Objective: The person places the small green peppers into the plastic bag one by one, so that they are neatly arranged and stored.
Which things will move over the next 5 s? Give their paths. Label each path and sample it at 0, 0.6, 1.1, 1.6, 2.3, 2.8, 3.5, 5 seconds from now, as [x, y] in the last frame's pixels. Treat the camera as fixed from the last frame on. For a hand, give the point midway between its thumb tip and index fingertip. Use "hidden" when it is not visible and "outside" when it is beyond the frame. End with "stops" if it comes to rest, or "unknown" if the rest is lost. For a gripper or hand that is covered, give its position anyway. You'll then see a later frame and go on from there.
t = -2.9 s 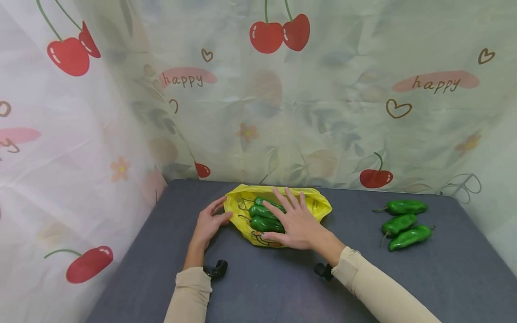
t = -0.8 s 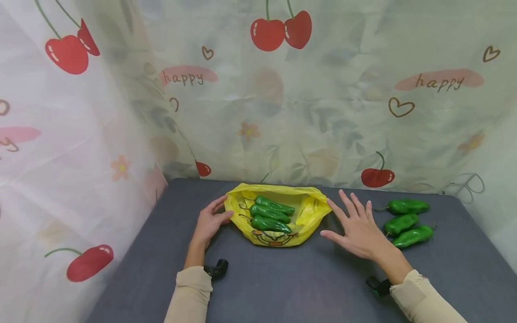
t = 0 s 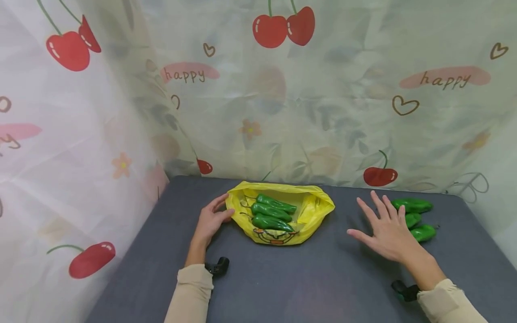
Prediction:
small green pepper: [421, 234] [421, 234] [421, 234] [413, 237] [412, 238] [411, 242] [404, 242] [388, 211]
right hand: [350, 213] [378, 217] [392, 219] [399, 228] [401, 232] [401, 234] [400, 237] [383, 210]

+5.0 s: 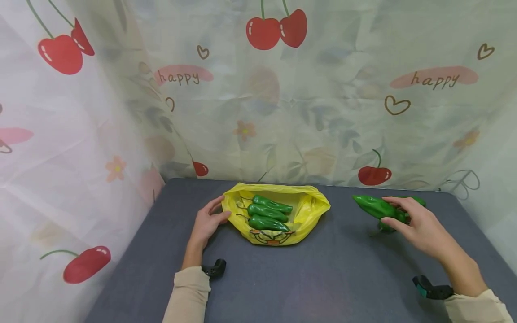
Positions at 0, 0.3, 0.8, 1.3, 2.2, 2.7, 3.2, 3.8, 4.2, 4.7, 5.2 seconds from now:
small green pepper: [380, 209] [375, 202] [359, 195] [344, 192] [311, 189] [293, 190] [279, 191] [268, 194] [267, 195] [267, 201] [266, 202]
right hand: [378, 208] [373, 202] [359, 195] [344, 192] [313, 189] [297, 190] [283, 190] [271, 192] [269, 194] [268, 199] [267, 199]

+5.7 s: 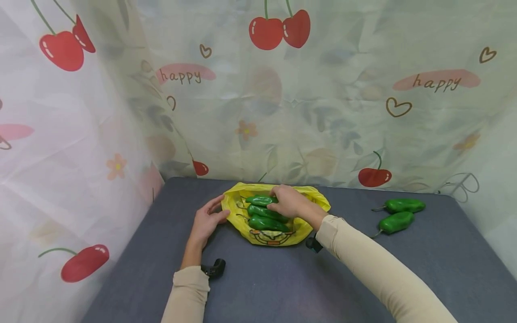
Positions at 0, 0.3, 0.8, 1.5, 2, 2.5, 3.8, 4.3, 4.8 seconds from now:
right hand: [267, 200] [267, 195] [268, 186] [278, 187] [284, 192] unknown

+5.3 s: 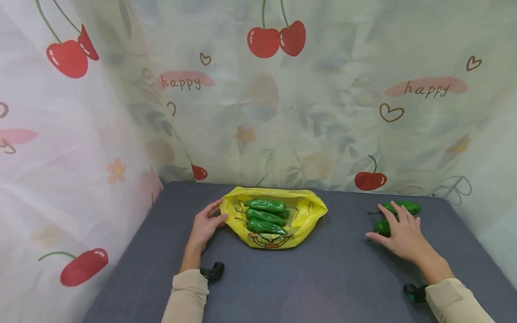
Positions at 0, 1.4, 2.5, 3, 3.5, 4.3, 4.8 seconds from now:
small green pepper: [386, 227] [392, 228] [390, 220] [384, 207] [376, 199] [352, 193] [337, 191]
right hand: [368, 217] [383, 224] [382, 220] [379, 209] [371, 201] [348, 194] [333, 193]

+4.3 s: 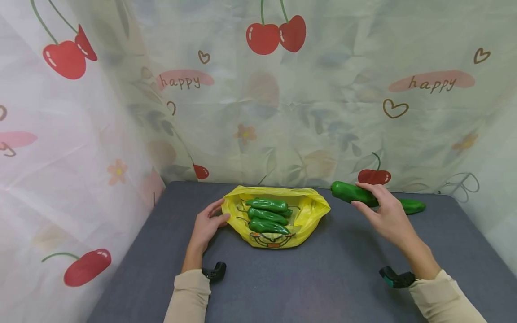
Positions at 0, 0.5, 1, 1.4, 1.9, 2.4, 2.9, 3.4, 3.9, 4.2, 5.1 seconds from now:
small green pepper: [354, 194] [337, 192] [314, 190] [298, 191] [284, 192] [273, 195] [264, 201] [264, 204] [263, 207] [267, 216] [268, 216]
right hand: [351, 193] [336, 192] [314, 190] [298, 191] [286, 193] [274, 195] [266, 200] [263, 202] [262, 204] [263, 204] [269, 186]

